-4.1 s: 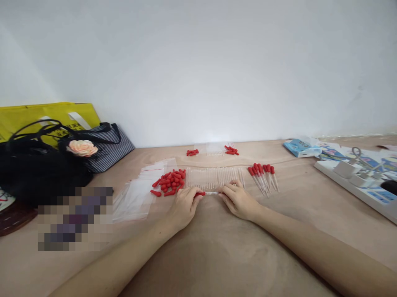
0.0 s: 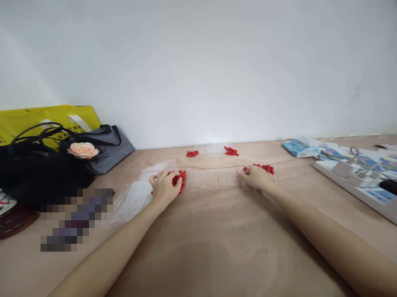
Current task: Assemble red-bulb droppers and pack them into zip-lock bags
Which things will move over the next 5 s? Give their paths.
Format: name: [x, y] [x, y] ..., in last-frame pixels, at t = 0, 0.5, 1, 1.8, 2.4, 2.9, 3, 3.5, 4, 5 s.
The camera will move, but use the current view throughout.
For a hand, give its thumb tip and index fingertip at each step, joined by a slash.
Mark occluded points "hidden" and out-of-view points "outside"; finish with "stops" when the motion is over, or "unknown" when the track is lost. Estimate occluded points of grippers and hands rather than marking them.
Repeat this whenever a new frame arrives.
red rubber bulb: hidden [202, 194] [201, 200] [202, 195] [206, 202] [208, 204] [209, 204] [210, 205] [207, 200] [207, 202]
clear glass dropper tube: [239, 176] [228, 176] [215, 192] [212, 194] [213, 200] [215, 203] [215, 204] [216, 203] [216, 199] [215, 200]
left hand: [179, 178]/[180, 177] [199, 196]/[204, 195] [206, 205]/[207, 202] [203, 196]/[207, 195] [206, 201]/[208, 204] [209, 205]/[211, 207] [209, 205]/[211, 207] [211, 205]/[213, 207] [207, 202]/[210, 198] [210, 202]/[211, 200]
right hand: [243, 174]/[247, 182] [230, 178]/[228, 178] [223, 194]/[219, 194] [219, 199]/[210, 195] [224, 202]/[215, 200] [225, 203]/[218, 201] [225, 204]/[218, 203] [223, 204]/[216, 205] [222, 200]/[218, 197] [220, 200]/[218, 200]

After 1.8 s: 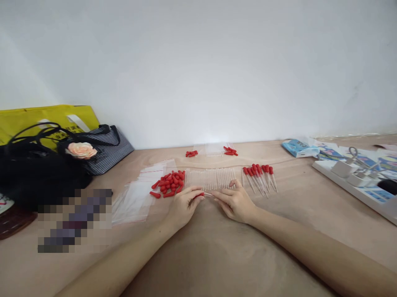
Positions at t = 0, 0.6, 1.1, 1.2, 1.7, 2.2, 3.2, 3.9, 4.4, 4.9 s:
red rubber bulb: [200, 196] [205, 202] [207, 204] [208, 205] [209, 205] [206, 200] [205, 202] [205, 198] [251, 168] hidden
clear glass dropper tube: [210, 195] [212, 200] [214, 204] [214, 204] [214, 204] [215, 199] [213, 200] [216, 196] hidden hidden
left hand: [202, 196]/[206, 195] [205, 202]/[207, 204] [207, 205]/[209, 207] [208, 206]/[210, 208] [209, 205]/[212, 207] [205, 202]/[209, 198] [208, 203]/[210, 200] [208, 202]/[208, 195] [201, 198]/[202, 187] [187, 183]/[185, 180]
right hand: [218, 200]/[209, 195] [223, 202]/[214, 200] [224, 203]/[217, 201] [224, 204]/[217, 203] [221, 205]/[214, 205] [221, 201]/[216, 197] [219, 200]/[217, 200] [221, 192]/[221, 193] [252, 175]/[254, 174] [241, 178]/[247, 180]

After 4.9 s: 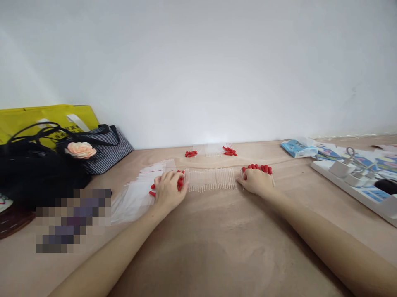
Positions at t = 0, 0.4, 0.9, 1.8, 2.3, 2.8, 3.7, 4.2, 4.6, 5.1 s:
red rubber bulb: hidden hidden hidden [205, 205] [204, 198] [201, 193] [206, 204] stops
clear glass dropper tube: [238, 177] [238, 174] [213, 196] [219, 184] [215, 190] [212, 193] [214, 202] stops
left hand: [186, 183]/[184, 180] [182, 179]/[178, 178] [185, 174]/[182, 176] [199, 207]/[203, 209] [203, 199]/[206, 199] [201, 195]/[205, 194] [206, 204]/[207, 207] [208, 205]/[208, 208] [206, 202]/[210, 196] [207, 202]/[210, 204]
right hand: [240, 178]/[246, 180] [245, 178]/[245, 178] [220, 198]/[223, 197] [233, 189]/[222, 184] [224, 194]/[219, 192] [220, 198]/[216, 198] [221, 203]/[220, 205] [217, 204]/[220, 208] [220, 201]/[218, 199] [220, 200]/[218, 202]

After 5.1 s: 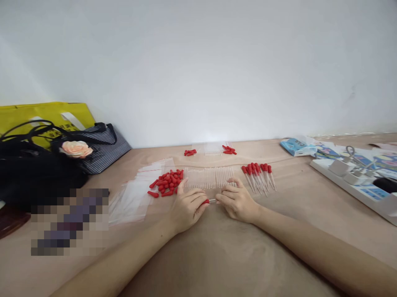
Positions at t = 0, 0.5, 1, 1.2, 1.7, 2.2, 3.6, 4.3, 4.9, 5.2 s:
red rubber bulb: [207, 201] [206, 199] [256, 160] [264, 167] [262, 167] hidden hidden hidden hidden hidden
clear glass dropper tube: hidden hidden hidden hidden hidden [233, 175] [219, 195] [218, 197] [215, 200] [216, 203]
left hand: [207, 202]/[209, 204] [207, 200]/[209, 202] [201, 199]/[203, 184] [200, 199]/[202, 186] [201, 199]/[202, 191] [180, 175]/[176, 173] [207, 203]/[208, 195] [207, 199]/[213, 198] [209, 200]/[210, 204] [211, 204]/[211, 209]
right hand: [219, 200]/[217, 201] [216, 199]/[216, 197] [254, 168]/[255, 162] [262, 172]/[265, 166] [258, 173]/[260, 171] [232, 174]/[238, 178] [224, 198]/[217, 191] [221, 200]/[216, 196] [220, 202]/[216, 201] [222, 203]/[217, 205]

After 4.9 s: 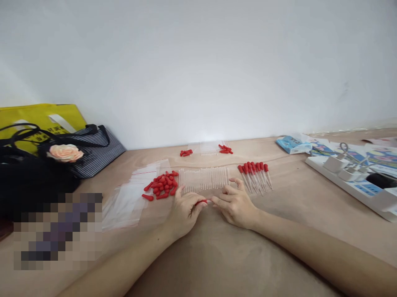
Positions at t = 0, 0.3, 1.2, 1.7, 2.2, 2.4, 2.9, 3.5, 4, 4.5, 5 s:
red rubber bulb: [202, 201] [205, 206] [200, 207] [199, 206] [202, 200] [205, 185] [237, 168] stops
clear glass dropper tube: [210, 201] [212, 205] [212, 203] [211, 202] [212, 198] [216, 186] hidden hidden hidden hidden [242, 180]
clear glass dropper tube: hidden hidden hidden hidden hidden hidden hidden hidden [227, 174] [227, 167] [216, 196]
left hand: [204, 202]/[206, 205] [207, 206]/[207, 211] [206, 206]/[206, 209] [207, 207]/[207, 205] [206, 202]/[209, 200] [202, 197]/[202, 184] [200, 200]/[202, 196] [200, 197]/[200, 197] [175, 173]/[170, 174] [178, 166]/[176, 170] [197, 212]/[202, 205]
right hand: [215, 203]/[212, 203] [218, 205]/[213, 207] [218, 203]/[216, 205] [217, 201]/[215, 202] [216, 200]/[215, 199] [225, 188]/[219, 184] [242, 177]/[240, 174] [235, 175]/[237, 175] [229, 175]/[231, 175] [231, 174]/[233, 176] [225, 196]/[220, 198]

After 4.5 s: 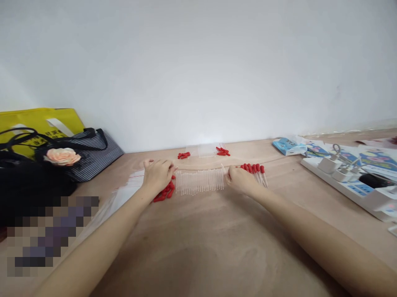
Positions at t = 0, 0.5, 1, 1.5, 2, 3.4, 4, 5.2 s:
red rubber bulb: hidden [196, 214] [200, 198] [196, 199] [200, 206] [242, 170] hidden hidden
clear glass dropper tube: [224, 169] [213, 198] [212, 196] [205, 199] [207, 205] hidden hidden hidden
left hand: [176, 168]/[174, 172] [194, 214]/[199, 207] [200, 201]/[204, 201] [198, 199]/[201, 200] [201, 206]/[202, 210] [199, 205]/[200, 200] [195, 197]/[195, 197] [191, 187]/[189, 188]
right hand: [228, 175]/[230, 178] [222, 197]/[216, 200] [218, 200]/[212, 198] [213, 204]/[207, 201] [217, 204]/[213, 208] [240, 174]/[242, 174] [232, 176]/[233, 179] [222, 175]/[223, 177]

